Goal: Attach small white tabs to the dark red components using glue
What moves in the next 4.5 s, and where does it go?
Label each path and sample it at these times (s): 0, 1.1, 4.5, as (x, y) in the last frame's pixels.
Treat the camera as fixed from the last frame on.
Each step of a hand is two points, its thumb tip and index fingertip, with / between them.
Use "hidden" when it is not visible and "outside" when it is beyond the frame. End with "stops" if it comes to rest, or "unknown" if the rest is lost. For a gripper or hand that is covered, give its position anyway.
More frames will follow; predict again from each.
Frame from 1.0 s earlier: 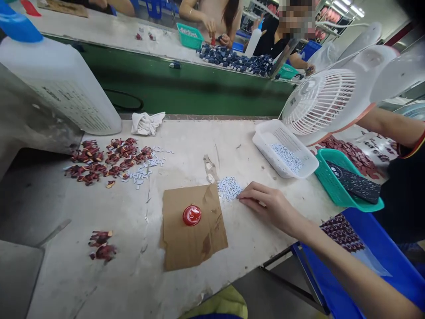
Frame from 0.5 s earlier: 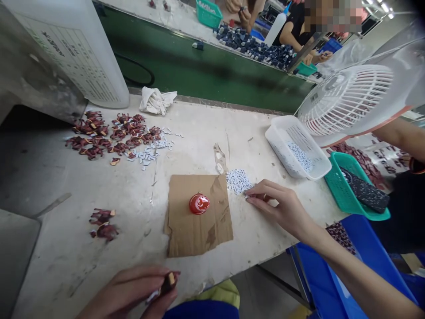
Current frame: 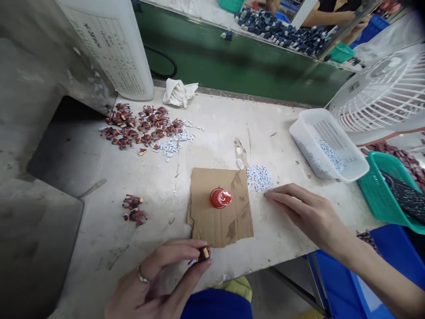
dark red component: hidden (206, 247) (291, 89)
small white tab: (265, 194) (233, 195) hidden
right hand: (279, 202)/(265, 198) (247, 200)/(236, 199) (285, 202)/(274, 198)

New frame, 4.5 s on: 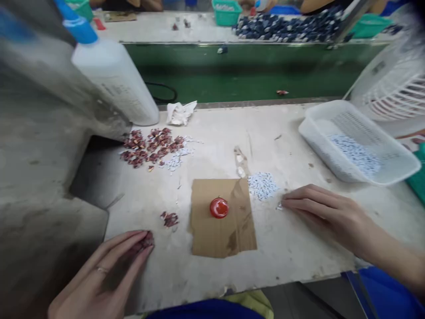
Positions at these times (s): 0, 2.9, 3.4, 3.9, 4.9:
dark red component: (147, 239) hidden hidden (195, 268) (193, 269)
small white tab: hidden (283, 200) (288, 205) (266, 220) (226, 207)
right hand: (294, 212)/(280, 208) (291, 207)/(283, 203) (294, 210)/(289, 203) (272, 222)/(269, 224) (238, 212)/(227, 212)

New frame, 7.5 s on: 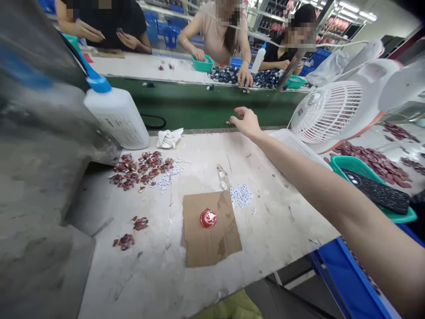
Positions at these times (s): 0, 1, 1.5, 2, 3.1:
dark red component: (230, 121) (243, 144) stops
small white tab: hidden (254, 216) (245, 222) (234, 230) (218, 237)
right hand: (233, 121)/(233, 116) (265, 222)/(255, 217) (262, 224)/(256, 223) (243, 235)/(237, 234) (226, 238)/(217, 239)

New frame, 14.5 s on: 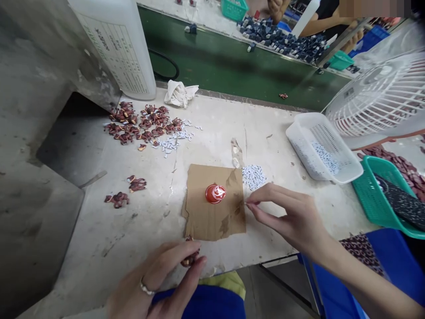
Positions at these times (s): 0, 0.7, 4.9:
dark red component: (190, 258) (201, 249) (275, 98)
small white tab: (246, 203) (225, 191) hidden
left hand: (199, 259)/(194, 242) (190, 252)/(204, 238) unknown
right hand: (254, 206)/(250, 206) (237, 194)/(227, 194) (233, 194)/(227, 196)

